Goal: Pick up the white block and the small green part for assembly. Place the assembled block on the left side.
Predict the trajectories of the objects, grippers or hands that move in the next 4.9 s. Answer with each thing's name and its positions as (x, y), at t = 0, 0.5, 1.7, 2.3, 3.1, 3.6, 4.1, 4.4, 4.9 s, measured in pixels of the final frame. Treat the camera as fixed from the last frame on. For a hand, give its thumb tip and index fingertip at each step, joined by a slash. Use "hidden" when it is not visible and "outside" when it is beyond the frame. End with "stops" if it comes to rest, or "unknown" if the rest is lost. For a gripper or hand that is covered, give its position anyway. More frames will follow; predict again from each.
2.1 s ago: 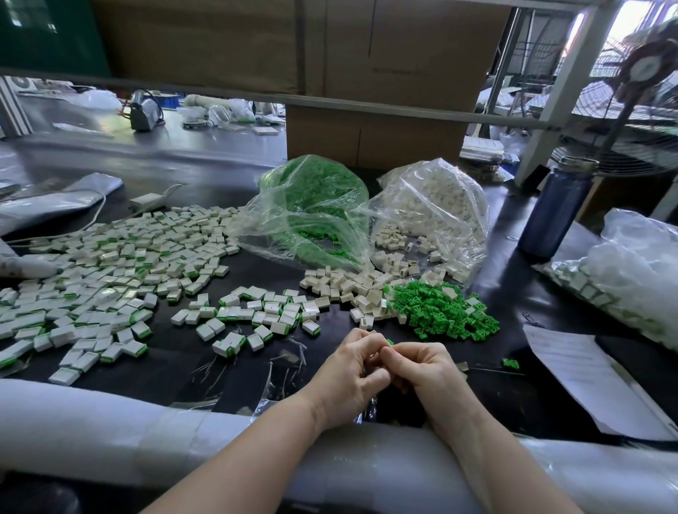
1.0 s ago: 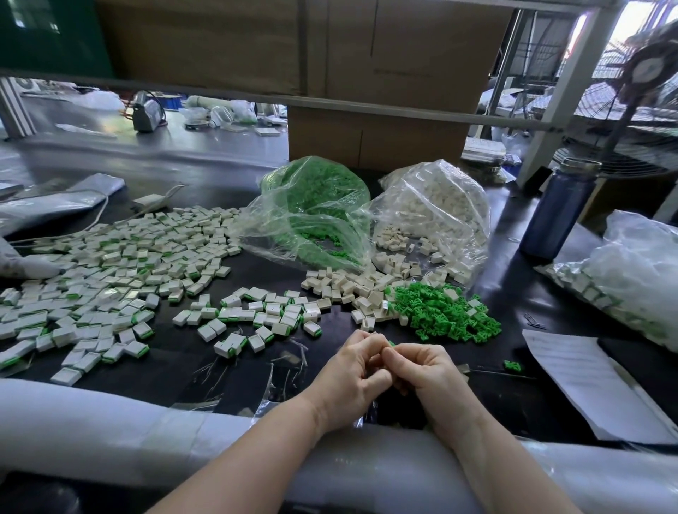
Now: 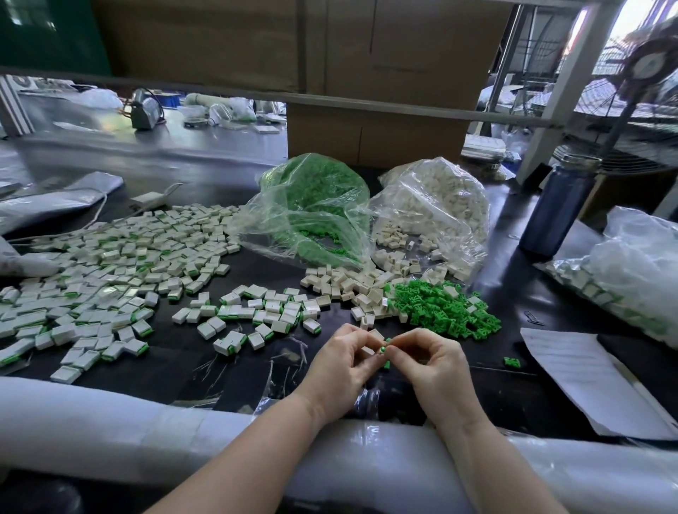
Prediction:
white block with green insert: (378, 351) (360, 334) hidden hidden hidden hidden hidden hidden hidden
white block: hidden (368, 349) (368, 351) (376, 349) (376, 348) (374, 347) (379, 354) (377, 354) (382, 357)
small green part: (387, 365) (387, 365) (381, 361) (396, 341) hidden hidden (386, 348) (382, 353) (385, 360)
left hand: (386, 351)/(390, 347) (362, 336)/(366, 327) (372, 344)/(370, 335) (378, 347)/(379, 345) (378, 345)/(384, 344) (376, 346)/(378, 336) (384, 354)/(385, 348) (380, 354)/(385, 346) (382, 362)/(390, 361)
right hand: (381, 349)/(383, 350) (401, 338)/(401, 341) (380, 358)/(391, 360) (391, 343)/(395, 341) (385, 352)/(387, 352) (391, 346)/(392, 340) (385, 350)/(385, 348) (380, 355)/(378, 355) (381, 365)/(387, 358)

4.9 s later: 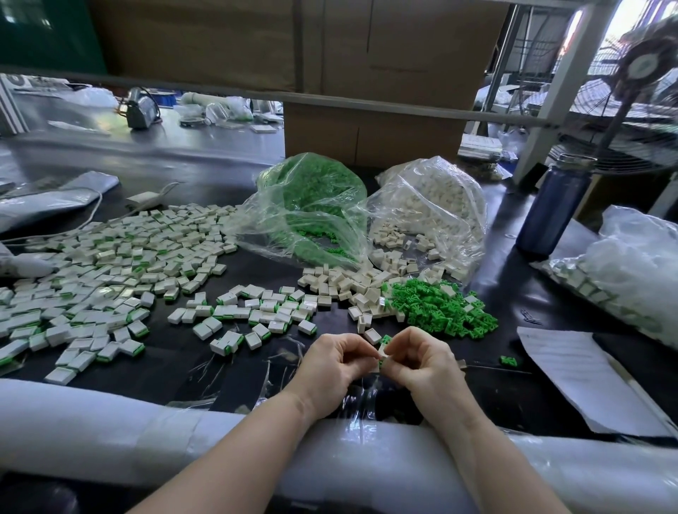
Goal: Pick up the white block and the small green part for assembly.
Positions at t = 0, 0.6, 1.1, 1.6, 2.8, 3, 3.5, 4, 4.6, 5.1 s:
left hand: (379, 362)/(387, 361) (381, 375)/(387, 373) (380, 350)/(386, 349) (379, 357)/(386, 359) (381, 357)/(390, 357) (377, 357)/(384, 358) (380, 360)/(392, 352) (383, 365)/(393, 356) (383, 346)/(389, 346) (380, 347)/(384, 347)
right hand: (378, 365)/(384, 358) (378, 377)/(384, 370) (386, 349)/(384, 352) (381, 355)/(381, 363) (375, 358)/(382, 363) (379, 353)/(381, 361) (374, 350)/(361, 360) (379, 357)/(366, 366) (384, 339)/(374, 337) (385, 346)/(385, 351)

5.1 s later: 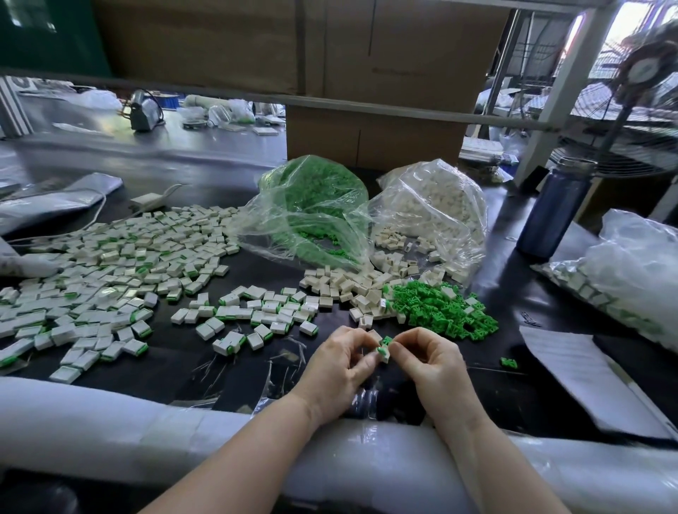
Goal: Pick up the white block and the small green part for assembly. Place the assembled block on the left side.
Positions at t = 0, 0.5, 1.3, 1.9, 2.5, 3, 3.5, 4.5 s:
white block: (380, 352) (354, 340) (318, 324) stops
small green part: (383, 349) (359, 339) (325, 326) stops
white block: (383, 357) (383, 357) (374, 362) (378, 352) (377, 354) (378, 370) (381, 374) (376, 368)
small green part: hidden (398, 349) (397, 355) (388, 346) (384, 353) (385, 367) (385, 371) (381, 365)
left hand: (381, 348)/(385, 348) (330, 332)/(319, 302) (381, 357)/(387, 346) (378, 354)/(383, 348) (377, 352)/(385, 347) (378, 362)/(386, 360) (379, 365)/(388, 364) (376, 361)/(384, 360)
right hand: (386, 347)/(386, 352) (409, 347)/(403, 340) (395, 354)/(394, 344) (387, 351)/(394, 348) (383, 354)/(387, 354) (382, 373)/(388, 364) (384, 379)/(390, 369) (379, 366)/(381, 379)

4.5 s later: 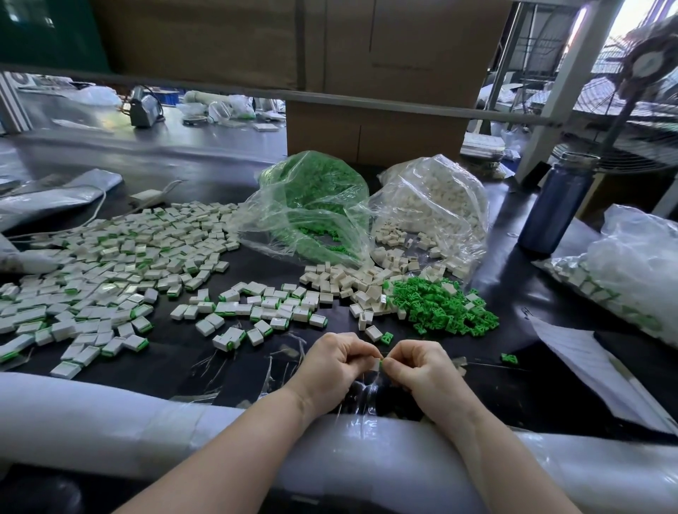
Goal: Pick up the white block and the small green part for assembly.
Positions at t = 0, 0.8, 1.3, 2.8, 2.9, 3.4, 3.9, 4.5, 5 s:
white block: (376, 364) (377, 350) (377, 365) (367, 349) (368, 349) (369, 345) (372, 350) (378, 371) (375, 349)
left hand: (376, 357)/(384, 356) (376, 345)/(385, 343) (377, 357)/(383, 357) (368, 342)/(375, 339) (368, 342)/(376, 339) (369, 341)/(378, 338) (373, 345)/(381, 342) (377, 362)/(386, 361) (380, 354)/(383, 343)
right hand: (379, 362)/(381, 375) (379, 347)/(383, 363) (379, 362)/(384, 375) (379, 340)/(380, 331) (386, 338)/(381, 336) (382, 349)/(384, 339) (378, 353)/(375, 353) (383, 368)/(385, 360) (383, 350)/(383, 351)

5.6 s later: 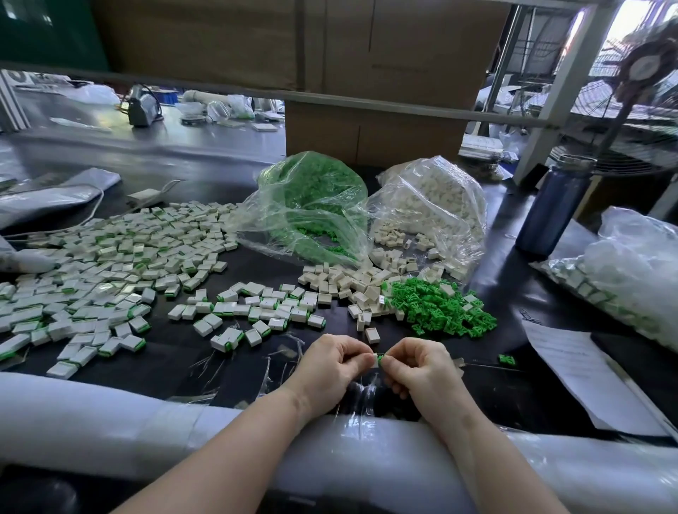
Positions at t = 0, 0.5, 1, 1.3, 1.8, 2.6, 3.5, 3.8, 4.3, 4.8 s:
left hand: (375, 352)/(378, 355) (376, 354)/(378, 359) (377, 356)/(379, 363) (379, 358)/(376, 371) (375, 352)/(380, 355) (379, 351)/(387, 347) (379, 365)/(390, 357) (381, 365)/(390, 358) (379, 346)/(385, 344) (377, 348)/(381, 345)
right hand: (378, 358)/(380, 369) (378, 363)/(381, 372) (378, 368)/(380, 377) (380, 368)/(381, 375) (374, 358)/(377, 368) (380, 337)/(364, 341) (370, 353)/(363, 365) (371, 353)/(365, 365) (380, 343)/(376, 343) (382, 344)/(383, 350)

